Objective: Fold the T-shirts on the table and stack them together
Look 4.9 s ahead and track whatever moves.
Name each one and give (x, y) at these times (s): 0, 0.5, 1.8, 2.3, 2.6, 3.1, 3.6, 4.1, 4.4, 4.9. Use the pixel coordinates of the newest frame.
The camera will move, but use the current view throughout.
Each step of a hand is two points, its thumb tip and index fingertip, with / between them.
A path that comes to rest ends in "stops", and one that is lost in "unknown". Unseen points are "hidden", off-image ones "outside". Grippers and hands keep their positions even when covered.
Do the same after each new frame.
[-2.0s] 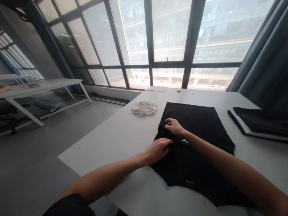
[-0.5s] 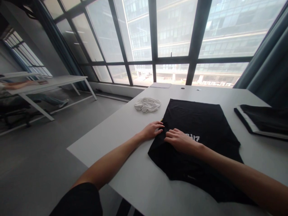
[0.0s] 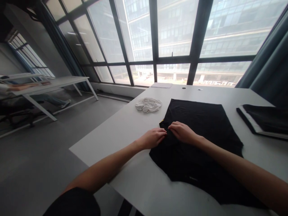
black T-shirt with yellow and white print: (198, 136) (197, 142) (193, 138) stops
left hand: (165, 138)/(170, 135) (168, 165)/(178, 149) (167, 123)/(163, 123) (166, 123)/(164, 122) (166, 124)/(164, 123) (170, 127)/(172, 121) (173, 134)/(173, 125) (178, 139)/(180, 130) (175, 157)/(181, 145) (174, 141)/(176, 131)
right hand: (171, 130)/(167, 131) (164, 132)/(159, 125) (198, 133)/(196, 134) (181, 141)/(179, 143) (183, 140)/(181, 141) (177, 144)/(175, 142) (177, 145)/(174, 143) (195, 132)/(187, 129) (184, 141)/(175, 139) (190, 133)/(181, 130)

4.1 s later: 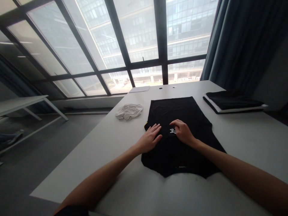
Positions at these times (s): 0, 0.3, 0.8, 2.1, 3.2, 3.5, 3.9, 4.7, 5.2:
left hand: (162, 137)/(163, 128) (163, 155)/(167, 142) (159, 140)/(160, 130) (162, 139)/(164, 130) (158, 131)/(156, 122) (158, 132)/(157, 123) (164, 141)/(165, 129) unknown
right hand: (176, 126)/(169, 125) (169, 137)/(161, 138) (172, 128)/(164, 128) (212, 122)/(207, 119) (199, 128)/(197, 120) (201, 127)/(198, 120) (202, 125)/(197, 119) (200, 128)/(196, 124) (200, 128)/(196, 124)

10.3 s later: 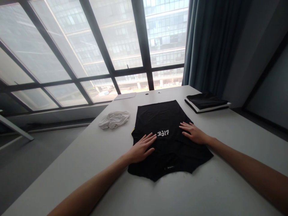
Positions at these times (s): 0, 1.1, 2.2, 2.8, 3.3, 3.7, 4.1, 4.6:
black T-shirt with yellow and white print: (163, 134) (163, 134) (164, 135) (163, 130) (162, 126) (162, 126) (163, 122) (162, 120)
left hand: (154, 149)/(158, 137) (156, 157)/(162, 143) (140, 178)/(144, 173) (138, 142)/(139, 143) (140, 131)/(140, 132) (139, 137)/(135, 139) (137, 125)/(135, 127) (139, 121)/(137, 122)
right hand: (182, 133)/(178, 127) (177, 151)/(168, 139) (201, 164)/(195, 161) (191, 130)/(190, 133) (182, 124)/(183, 126) (187, 127)/(189, 128) (186, 115)/(187, 116) (181, 112)/(181, 112)

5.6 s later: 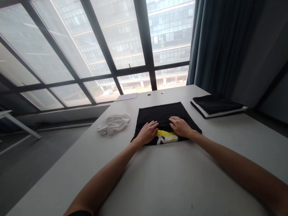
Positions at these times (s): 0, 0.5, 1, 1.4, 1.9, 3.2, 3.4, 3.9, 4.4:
left hand: (157, 129)/(159, 124) (163, 138)/(164, 129) (156, 131)/(155, 124) (156, 131)/(155, 124) (169, 145)/(170, 134) (166, 140)/(165, 130) (165, 140)/(165, 130) (165, 138)/(165, 130) (148, 142)/(150, 134)
right hand: (171, 124)/(169, 119) (168, 128)/(169, 122) (173, 125)/(174, 119) (179, 122)/(180, 117) (170, 130)/(170, 124) (169, 133)/(167, 124) (169, 132)/(168, 123) (173, 128)/(173, 122) (179, 130)/(176, 124)

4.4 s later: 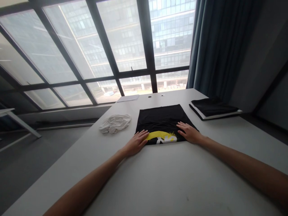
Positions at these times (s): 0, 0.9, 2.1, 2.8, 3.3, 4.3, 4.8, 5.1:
black T-shirt with yellow and white print: (164, 125) (163, 125) (164, 151) (163, 134) (163, 134) (161, 133) stops
left hand: (147, 140)/(150, 133) (136, 145)/(141, 145) (120, 176)/(124, 176) (137, 125)/(138, 126) (138, 125)/(137, 126) (157, 131)/(156, 126) (145, 127)/(144, 123) (148, 125)/(146, 120)
right hand: (178, 131)/(175, 125) (197, 136)/(190, 135) (218, 162)/(214, 161) (183, 117)/(181, 117) (181, 116)/(180, 116) (167, 129)/(167, 124) (175, 125)/(175, 120) (175, 124)/(175, 120)

